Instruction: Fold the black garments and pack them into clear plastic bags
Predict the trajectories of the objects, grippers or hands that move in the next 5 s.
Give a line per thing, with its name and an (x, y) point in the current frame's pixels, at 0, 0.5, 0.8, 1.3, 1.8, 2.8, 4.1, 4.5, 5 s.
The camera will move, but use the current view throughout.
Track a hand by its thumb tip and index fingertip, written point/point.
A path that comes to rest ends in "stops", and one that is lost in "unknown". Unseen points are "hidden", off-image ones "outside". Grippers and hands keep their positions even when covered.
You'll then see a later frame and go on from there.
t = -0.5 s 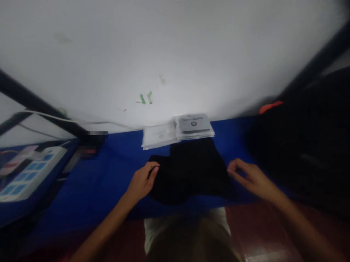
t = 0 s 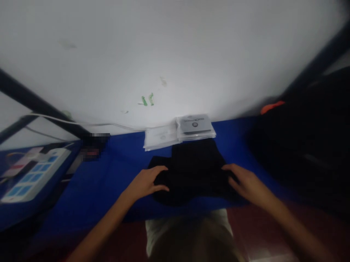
black garment: (191, 177) (192, 162) (194, 157) (194, 161) (195, 176) (184, 166) (210, 164) (194, 165) (192, 162)
left hand: (166, 186)/(167, 171) (162, 156)/(166, 151) (179, 148)/(177, 144) (179, 151)/(180, 151) (176, 185)/(178, 185) (175, 169)/(173, 168) (206, 167)/(205, 149) (185, 146)/(181, 136) (158, 144)/(159, 145)
right hand: (230, 178)/(222, 171) (217, 150)/(214, 146) (212, 144)/(209, 139) (221, 149)/(219, 147) (225, 178)/(221, 181) (175, 180)/(174, 173) (220, 169)/(218, 141) (202, 171)/(196, 163) (196, 166)/(191, 156)

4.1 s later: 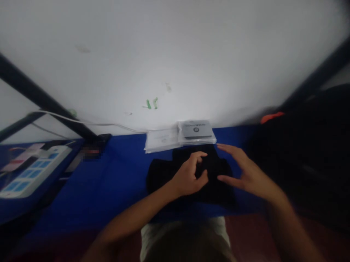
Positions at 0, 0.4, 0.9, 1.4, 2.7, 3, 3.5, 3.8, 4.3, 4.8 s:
frosted plastic bag with logo: (162, 140) (162, 140) (163, 138) (162, 140) (167, 162) (166, 165) (165, 165) (174, 167) (178, 158) (179, 158)
black garment: (211, 170) (194, 169) (192, 167) (192, 168) (201, 161) (192, 166) (192, 167) (194, 172) (197, 167) (196, 165)
left hand: (206, 173)/(206, 155) (186, 151)/(183, 141) (159, 147)/(160, 148) (159, 153)/(160, 149) (184, 165)/(169, 167) (189, 175)/(173, 169) (187, 176)/(174, 171) (198, 190)/(182, 180) (188, 186)/(184, 183) (191, 186)/(186, 181)
right hand: (220, 175)/(219, 147) (201, 176)/(196, 168) (196, 172)/(191, 161) (197, 172)/(190, 161) (206, 163)/(203, 151) (197, 168)/(194, 160) (197, 172)/(194, 164) (194, 177)/(189, 172) (195, 161)/(193, 150) (195, 167)/(193, 148)

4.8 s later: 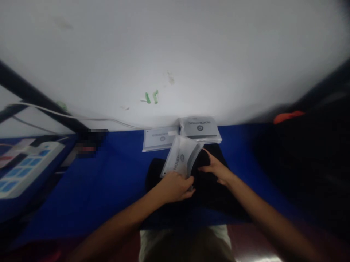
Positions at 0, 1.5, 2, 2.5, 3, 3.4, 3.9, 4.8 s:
frosted plastic bag with logo: (181, 159) (181, 165) (185, 167) (189, 168) (200, 165) (191, 159) (182, 153) (199, 166)
left hand: (193, 190)/(188, 184) (200, 185)/(200, 185) (205, 197)/(202, 196) (184, 160)/(181, 151) (194, 172)/(190, 158) (187, 164)/(184, 155) (175, 154)/(175, 148) (192, 180)/(185, 198)
right hand: (199, 170)/(196, 148) (194, 163)/(194, 155) (193, 166)/(190, 162) (202, 160)/(194, 162) unknown

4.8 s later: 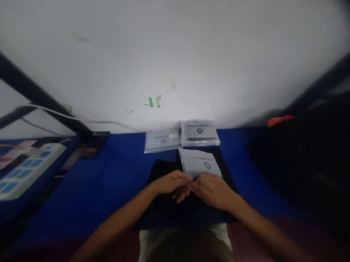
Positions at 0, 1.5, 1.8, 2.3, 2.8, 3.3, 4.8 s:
frosted plastic bag with logo: (200, 165) (202, 132) stops
black garment: (191, 199) (191, 199) (191, 199) (191, 199) (195, 190) (193, 186) (182, 177)
left hand: (194, 178)/(187, 196) (196, 189)/(195, 183) (196, 189)/(194, 183) (196, 195)/(195, 186) (164, 229)/(164, 222) (156, 185)/(156, 181) (152, 173)/(151, 167)
right hand: (194, 188)/(192, 187) (209, 138)/(200, 125) (190, 143)/(190, 125) (191, 146)/(191, 128) (235, 220)/(230, 209) (231, 179)/(228, 178) (205, 177)/(203, 174)

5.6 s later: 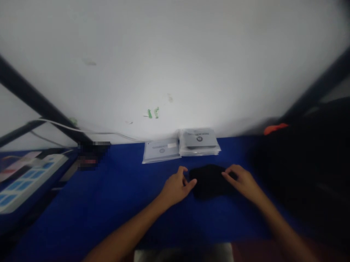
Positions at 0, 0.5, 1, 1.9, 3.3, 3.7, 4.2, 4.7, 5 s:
frosted plastic bag with logo: (161, 150) (161, 150) (162, 149) (149, 169) (169, 178) (172, 167) (173, 165) (172, 172) (172, 179)
black garment: (208, 180) (203, 179) (190, 184) (191, 181) (193, 189) (192, 180) (191, 178) (190, 172) (188, 173)
left hand: (195, 180)/(189, 172) (193, 179)/(193, 162) (166, 160)/(168, 156) (159, 172)/(165, 169) (188, 187)/(180, 191) (177, 200)/(175, 197) (180, 193)/(180, 191) (186, 196)/(183, 198) (193, 200)/(190, 203)
right hand: (224, 173)/(226, 176) (215, 176)/(214, 158) (190, 182)/(187, 173) (193, 179)/(189, 166) (187, 182)/(182, 175) (189, 171)/(186, 164) (190, 168)/(188, 158) (188, 182)/(186, 155) (181, 180)/(182, 162)

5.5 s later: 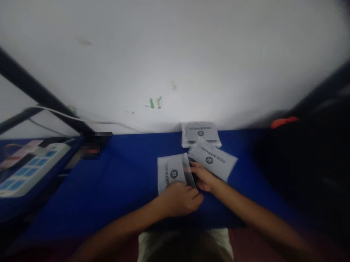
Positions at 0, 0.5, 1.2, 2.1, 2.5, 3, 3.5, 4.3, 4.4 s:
frosted plastic bag with logo: (213, 160) (213, 160) (213, 160) (213, 160) (213, 160) (213, 160) (213, 160) (221, 191) (226, 187)
frosted plastic bag with logo: (174, 175) (181, 166) (198, 161) (203, 165) (207, 170) (205, 168) (208, 167) (211, 163) (213, 158)
left hand: (199, 198)/(195, 198) (171, 154)/(171, 152) (184, 167)/(188, 162) (189, 175)/(189, 180) (193, 180)/(189, 188) (190, 178)/(183, 185) (185, 167)/(181, 172) (200, 159)/(197, 167) (192, 154)/(196, 165)
right hand: (183, 170)/(180, 164) (193, 159)/(189, 152) (206, 150)/(189, 156) (200, 194)/(198, 178) (198, 195)/(193, 192) (207, 185)/(207, 192) (233, 188)/(233, 189) (226, 176)/(214, 163) (229, 172)/(217, 158)

